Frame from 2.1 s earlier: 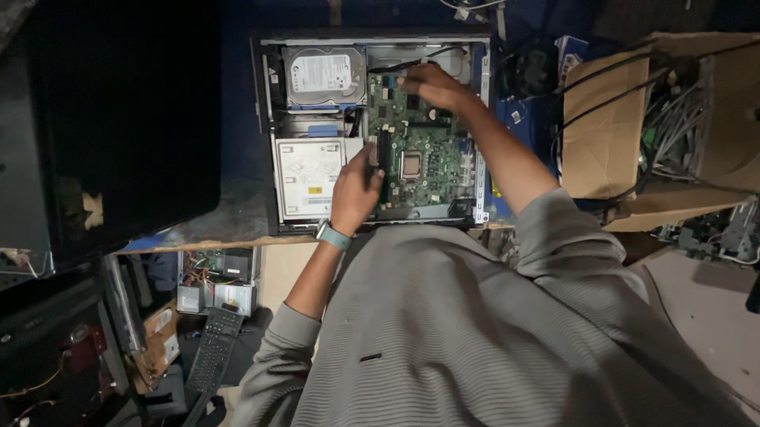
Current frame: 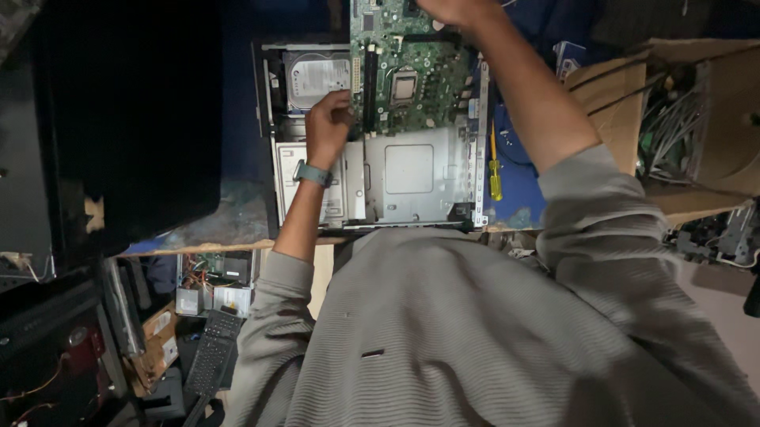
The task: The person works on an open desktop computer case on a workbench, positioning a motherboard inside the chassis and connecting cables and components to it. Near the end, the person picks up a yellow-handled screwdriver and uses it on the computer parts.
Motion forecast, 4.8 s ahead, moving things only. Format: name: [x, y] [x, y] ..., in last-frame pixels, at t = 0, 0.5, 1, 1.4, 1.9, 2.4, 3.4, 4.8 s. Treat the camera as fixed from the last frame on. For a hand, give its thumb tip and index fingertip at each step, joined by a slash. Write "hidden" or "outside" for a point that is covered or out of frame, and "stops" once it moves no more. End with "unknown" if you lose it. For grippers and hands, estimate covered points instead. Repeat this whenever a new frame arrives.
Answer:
green motherboard: [410, 65] [416, 69] [417, 75] [418, 90] [417, 96] [417, 97] [416, 97] [413, 79]
left hand: [351, 112]/[351, 89] [350, 114]/[355, 100] [354, 118]/[359, 102] [352, 127]/[357, 98] [353, 126]/[352, 85] [367, 135]/[350, 86] [364, 134]/[349, 87] [362, 126]/[346, 77]

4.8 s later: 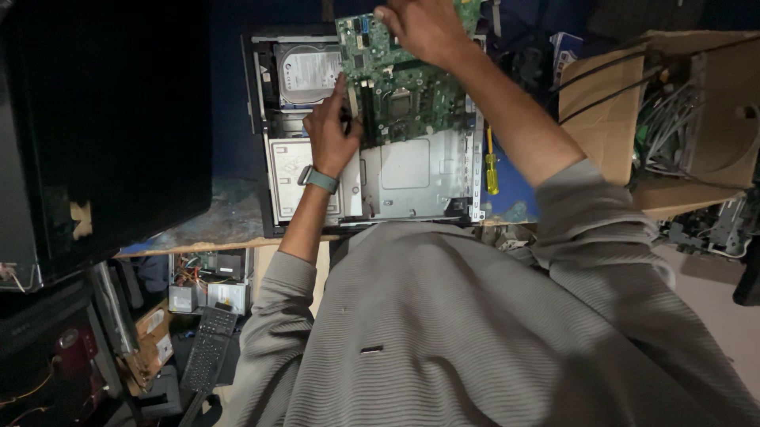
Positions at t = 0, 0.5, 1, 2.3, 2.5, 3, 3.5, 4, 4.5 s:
green motherboard: [407, 76] [411, 65] [410, 83] [410, 108] [404, 111] [405, 120] [411, 121] stops
left hand: [357, 124]/[340, 75] [357, 110]/[351, 70] [355, 116]/[354, 93] [347, 131]/[349, 121] [345, 136]/[346, 124] [344, 143]/[346, 132] [351, 137]/[352, 128] [356, 133]/[358, 121] [355, 142]/[357, 129]

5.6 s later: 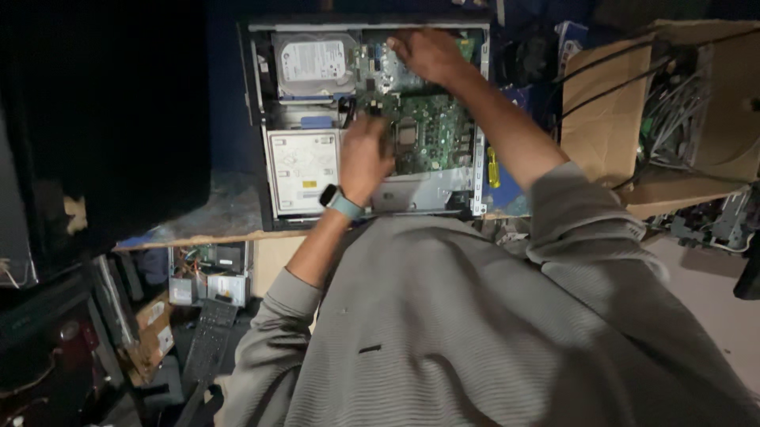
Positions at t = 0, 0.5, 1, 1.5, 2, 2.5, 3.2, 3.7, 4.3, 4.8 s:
green motherboard: [417, 109] [417, 109] [418, 108] [418, 110] [418, 108] [418, 110] [418, 122] [418, 126] stops
left hand: [385, 151]/[389, 127] [408, 173]/[419, 173] [396, 167]/[405, 167] [396, 168]/[400, 172] [399, 165]/[399, 176] [398, 168]/[395, 179] [394, 176]/[399, 176] [395, 180]/[404, 184] [394, 182]/[400, 187] [389, 186]/[399, 189]
right hand: [383, 38]/[395, 38] [379, 42]/[393, 43] [381, 52]/[401, 50] [381, 52]/[402, 47] [384, 49]/[394, 44] [380, 50]/[390, 38] [384, 62]/[395, 56] [388, 70]/[400, 64] [390, 66]/[402, 60] [389, 70]/[405, 69]

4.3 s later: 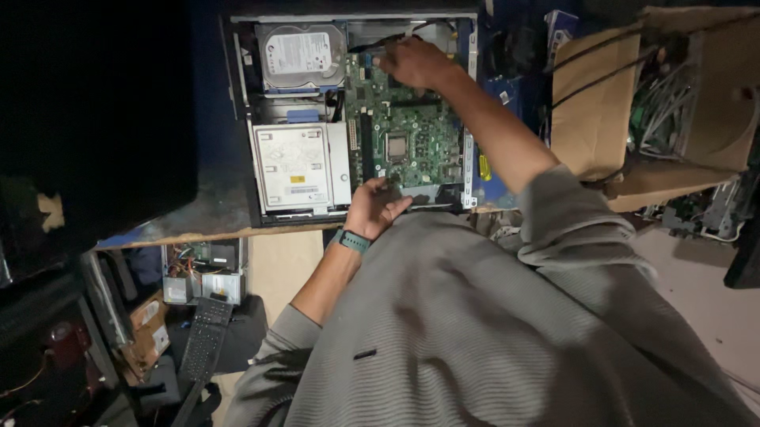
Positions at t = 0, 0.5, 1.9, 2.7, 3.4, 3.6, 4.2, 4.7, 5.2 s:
green motherboard: [406, 121] [406, 124] [405, 137] [405, 137] [404, 139] [405, 140] [405, 139] [404, 132] [404, 131]
left hand: [383, 175]/[390, 181] [378, 179]/[389, 183] [345, 126]/[345, 99] [348, 129]/[342, 104] [346, 124]/[340, 105] [348, 120]/[341, 102] [350, 129]/[342, 104] stops
right hand: [375, 58]/[388, 51] [374, 61]/[391, 60] [377, 79]/[396, 82] [374, 84]/[393, 83] [374, 94]/[392, 88] [371, 100]/[392, 85] [371, 90]/[389, 83] [370, 79]/[389, 77] [371, 76]/[390, 73]

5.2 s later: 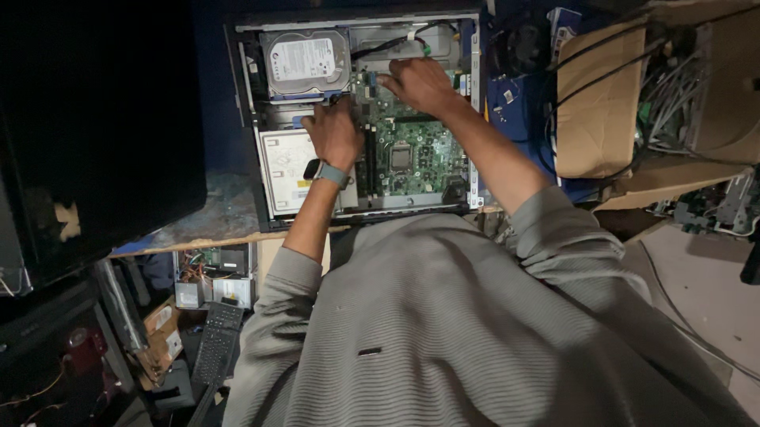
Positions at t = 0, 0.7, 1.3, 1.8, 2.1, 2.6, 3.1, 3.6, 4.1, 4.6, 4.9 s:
green motherboard: [411, 133] [411, 119] [412, 115] [411, 115] [410, 109] [409, 108] [410, 109] [409, 110] [411, 103] stops
left hand: [353, 131]/[348, 102] [353, 131]/[344, 109] [354, 130]/[347, 98] [353, 126]/[348, 98] [353, 120]/[348, 95] [353, 127]/[343, 93] [355, 121]/[347, 98] [354, 93]/[347, 77] [372, 50]/[368, 24] [345, 64]/[346, 50] [348, 63]/[345, 55]
right hand: [377, 79]/[395, 76] [375, 65]/[394, 59] [374, 59]/[394, 53] [374, 60]/[394, 54] [373, 52]/[395, 48] [373, 50]/[394, 46] [373, 52]/[395, 49] [371, 57]/[390, 51] [369, 55]/[386, 47] [370, 49]/[386, 38] [371, 51]/[398, 47]

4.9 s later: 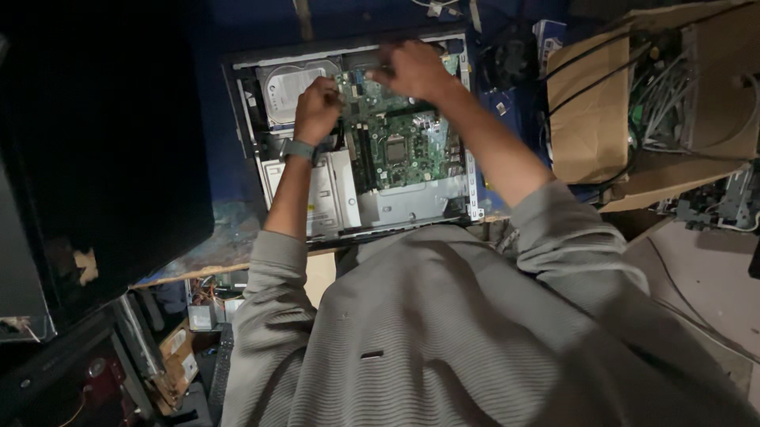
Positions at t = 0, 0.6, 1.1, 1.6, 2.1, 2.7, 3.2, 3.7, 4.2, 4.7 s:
left hand: [343, 91]/[339, 84] [355, 151]/[346, 122] [351, 154]/[342, 131] [352, 146]/[342, 129] [353, 147]/[339, 127] [390, 74]/[388, 50] [398, 70]/[419, 54] [394, 65]/[409, 55] [370, 75]/[376, 61] [372, 73]/[380, 63]
right hand: [365, 79]/[391, 71] [363, 85]/[397, 72] [365, 83]/[396, 66] [363, 83]/[393, 66] [367, 79]/[388, 52] [449, 180]/[439, 175] [444, 160]/[440, 156] [448, 149]/[444, 150] [443, 161]/[444, 156] [384, 208]/[376, 181]

